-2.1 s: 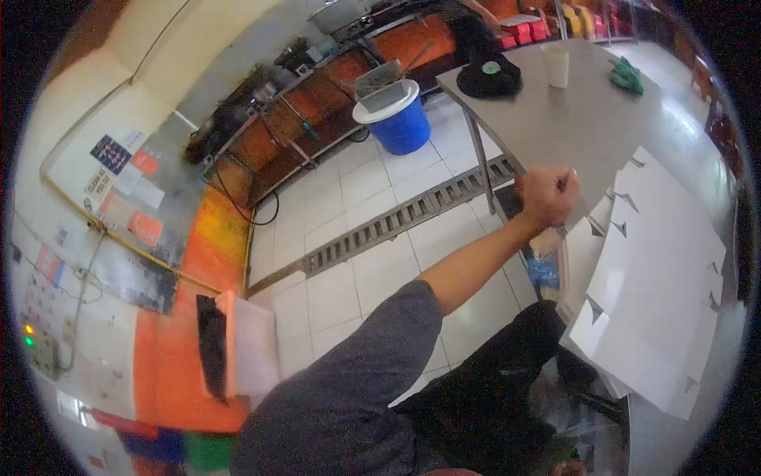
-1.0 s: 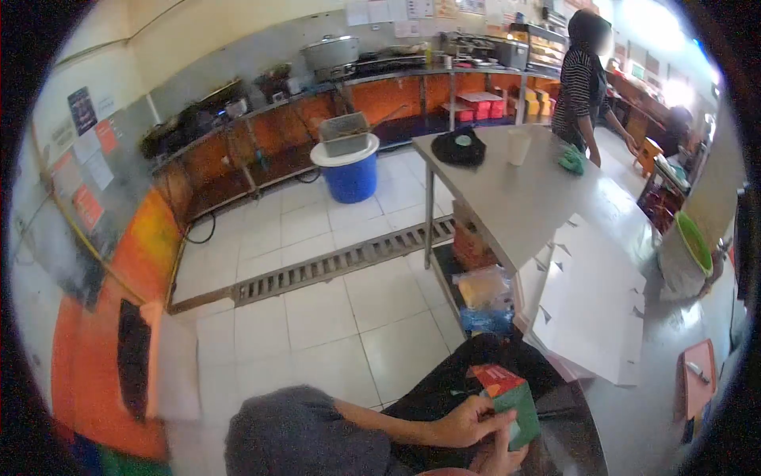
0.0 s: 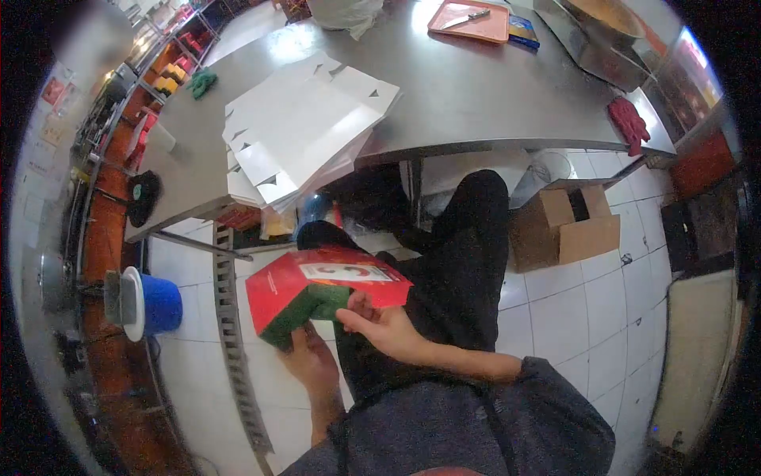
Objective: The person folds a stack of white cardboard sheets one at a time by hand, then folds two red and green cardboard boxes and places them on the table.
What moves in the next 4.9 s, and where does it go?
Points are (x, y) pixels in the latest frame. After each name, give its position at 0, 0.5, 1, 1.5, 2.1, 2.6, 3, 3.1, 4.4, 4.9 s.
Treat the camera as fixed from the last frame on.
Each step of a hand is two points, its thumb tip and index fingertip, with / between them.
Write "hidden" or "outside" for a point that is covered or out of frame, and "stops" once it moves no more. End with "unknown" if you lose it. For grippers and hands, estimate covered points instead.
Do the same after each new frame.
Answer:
red and green cardboard box with white inside: (323, 292) (332, 271) (377, 236) (397, 244) (387, 255) (367, 241) (356, 229) (356, 227) (411, 208) (433, 222)
left hand: (296, 323)/(284, 311) (311, 300)/(306, 292) (376, 261)/(376, 249) (374, 286)/(349, 267) (399, 277)/(393, 261) (365, 265)/(361, 248) (379, 258)/(374, 242) (382, 258)/(377, 242) (396, 275)/(392, 272) (405, 243)/(408, 241)
right hand: (345, 310)/(348, 313) (342, 290)/(347, 290) (380, 263)/(379, 252) (387, 280)/(380, 260) (443, 263)/(454, 234) (429, 244)/(422, 242) (420, 237)/(421, 237) (419, 233)/(423, 233) (428, 232)/(428, 234) (432, 232)/(430, 239)

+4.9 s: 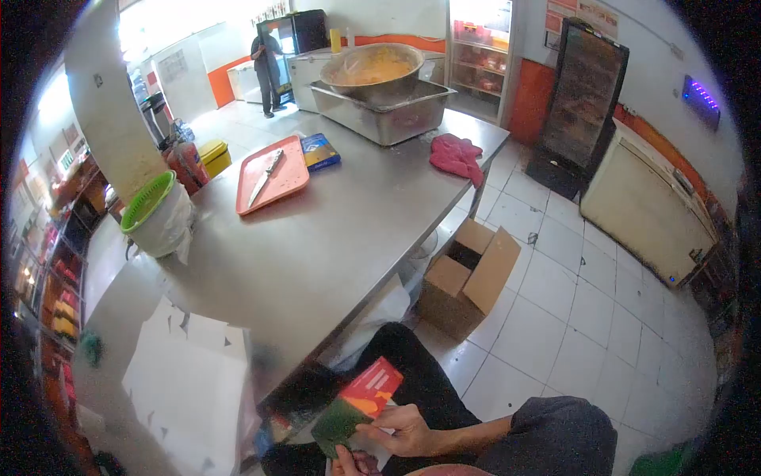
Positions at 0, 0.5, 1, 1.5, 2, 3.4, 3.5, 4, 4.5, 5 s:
red and green cardboard box with white inside: (357, 407) (345, 404) (336, 440) (351, 429) (370, 235) (334, 237) stops
red and green cardboard box with white inside: (190, 387) (190, 387) (190, 387) (190, 387) (190, 387) (190, 387) (190, 387) (193, 387) (142, 374) (153, 355)
left hand: (349, 440)/(350, 433) (328, 429)/(332, 418) (332, 436)/(324, 423) (379, 437)/(363, 425) outside (227, 438)/(209, 423) (220, 433)/(204, 418) (233, 408)/(210, 387) (110, 469)/(96, 457) (180, 404)/(160, 386)
right hand: (361, 435)/(365, 436) (367, 435)/(363, 435) (367, 439)/(351, 396) (389, 400)/(383, 379) (417, 237)/(405, 237) (378, 363)/(374, 361) (380, 363)/(376, 361) (382, 360)/(380, 360) (382, 366)/(380, 364) (329, 429)/(326, 426)

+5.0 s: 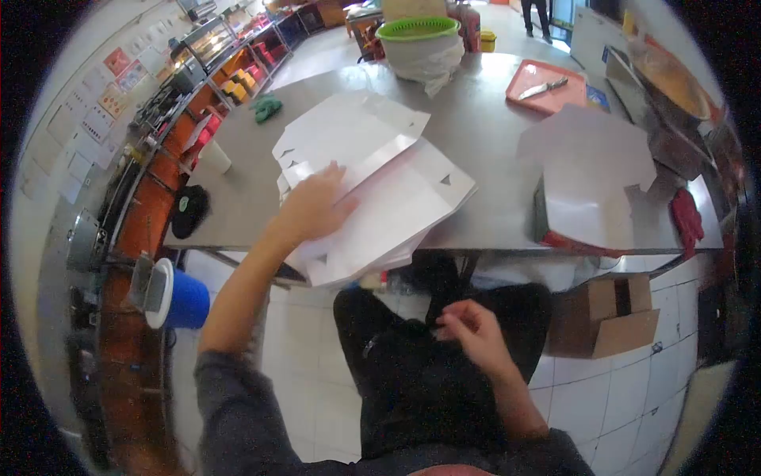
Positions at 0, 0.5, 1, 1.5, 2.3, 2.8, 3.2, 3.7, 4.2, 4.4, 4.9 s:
red and green cardboard box with white inside: (351, 140) (181, 211) (354, 345) (371, 343) (361, 336) (365, 339) (312, 347) (307, 351) (339, 328) (362, 329) (412, 352)
left hand: (346, 193)/(339, 167) (173, 281)/(167, 275) (392, 396)/(386, 372) (369, 372)/(378, 372) (376, 377)/(369, 372) (372, 374)/(374, 365) (348, 367)/(348, 355) (300, 353)/(293, 338) (316, 365)/(304, 345) (334, 361)/(341, 345) (378, 393)/(377, 379)
right hand: (449, 318)/(447, 313) (483, 341)/(481, 340) (388, 356)/(392, 353) (428, 354)/(434, 319) (391, 370)/(394, 360) (389, 378)/(388, 369) (313, 361)/(312, 338) (287, 377)/(278, 378) (357, 350)/(357, 345) (363, 357)/(369, 356) (359, 382)/(358, 359)

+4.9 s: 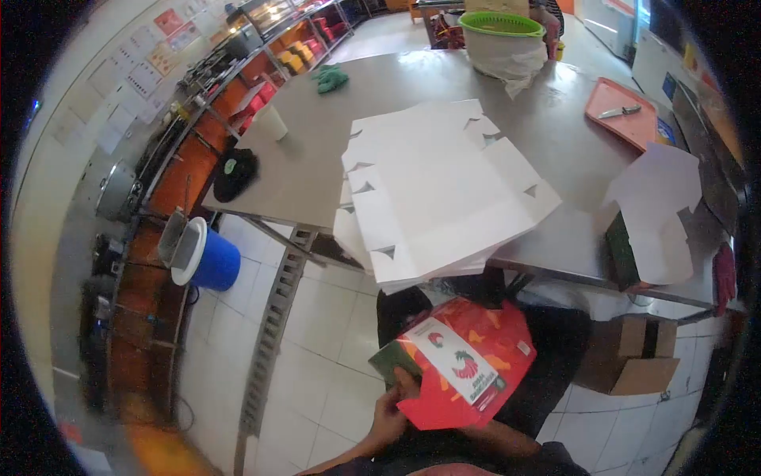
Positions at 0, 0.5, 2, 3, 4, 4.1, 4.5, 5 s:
red and green cardboard box with white inside: (458, 363) (415, 357) (420, 335) (410, 338) (402, 331) (432, 325) (467, 321) (465, 314)
left hand: (413, 399)/(413, 383) (383, 391)/(374, 373) (403, 372)/(397, 348) (411, 380)/(407, 367) (383, 364)/(381, 337) (397, 356)/(395, 330) (447, 359)/(437, 329) (446, 340)/(431, 316)
right hand: (398, 386)/(403, 363) (407, 404)/(399, 380) (477, 367)/(486, 329) (466, 362)/(470, 354) (535, 341)/(535, 338) (496, 371)/(494, 362) (506, 363)/(487, 361) (487, 361)/(485, 359)

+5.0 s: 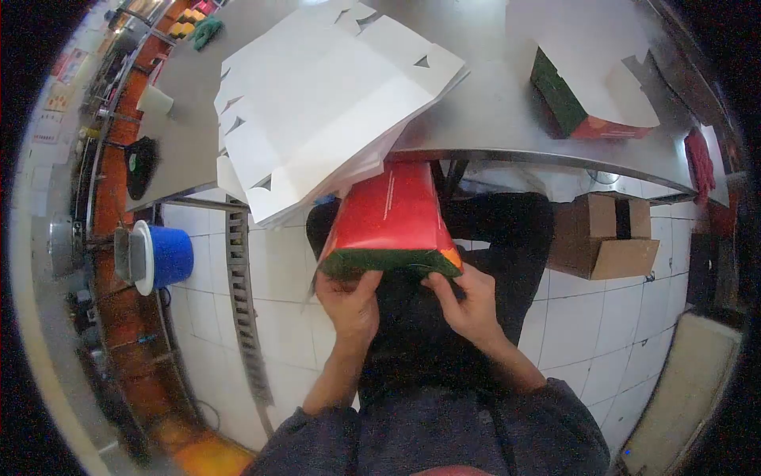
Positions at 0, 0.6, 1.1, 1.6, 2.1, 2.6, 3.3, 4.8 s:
red and green cardboard box with white inside: (585, 71) (585, 71) (585, 71) (585, 71) (585, 71) (598, 44) (534, 143) (566, 211)
red and green cardboard box with white inside: (386, 226) (399, 240) (437, 249) (422, 249) (497, 263) (667, 243) (530, 45) (590, 111)
left hand: (373, 264)/(348, 239) (405, 275)/(388, 256) (379, 269)/(393, 283) (394, 263)/(408, 263) (535, 312)/(534, 289) (584, 95)/(584, 83) (523, 194)/(547, 186) (496, 141)/(486, 116)
right hand: (430, 278)/(428, 275) (435, 263)/(422, 270) (437, 275)/(434, 266) (421, 279)/(415, 270) (538, 277)/(583, 238) (636, 299)/(635, 292) (605, 92)/(605, 74) (530, 140)/(548, 135)

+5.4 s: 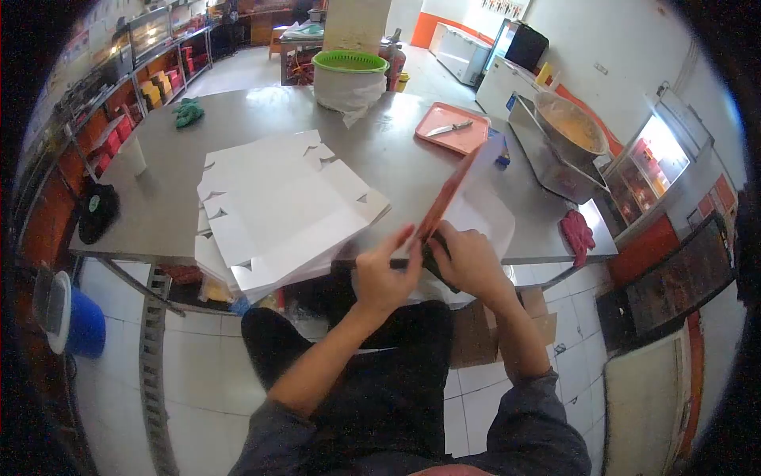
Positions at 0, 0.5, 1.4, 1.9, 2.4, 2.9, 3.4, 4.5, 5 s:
red and green cardboard box with white inside: (446, 271) (435, 256) (474, 212) (466, 206) (477, 213) stops
red and green cardboard box with white inside: (466, 214) (453, 207) (488, 167) stops
flat white cardboard sheet with red underside: (285, 208) (285, 208) (285, 208) (294, 200) (295, 198) (286, 190) (286, 188) (285, 193) (268, 187)
left hand: (409, 242)/(406, 228) (407, 232)/(387, 209) (309, 269)/(286, 231) (306, 258)/(291, 219) (348, 239)/(329, 197) (330, 220)/(320, 208) (319, 221)/(310, 222) (322, 227)/(307, 224) (271, 212)/(269, 200)
right hand: (437, 243)/(440, 236) (498, 196)/(504, 184) (529, 193)/(536, 184) (491, 195)/(500, 182) (447, 222)/(451, 207) (433, 238)/(436, 223) (407, 235)/(408, 221) (382, 225)/(380, 206) (363, 235)/(367, 200)

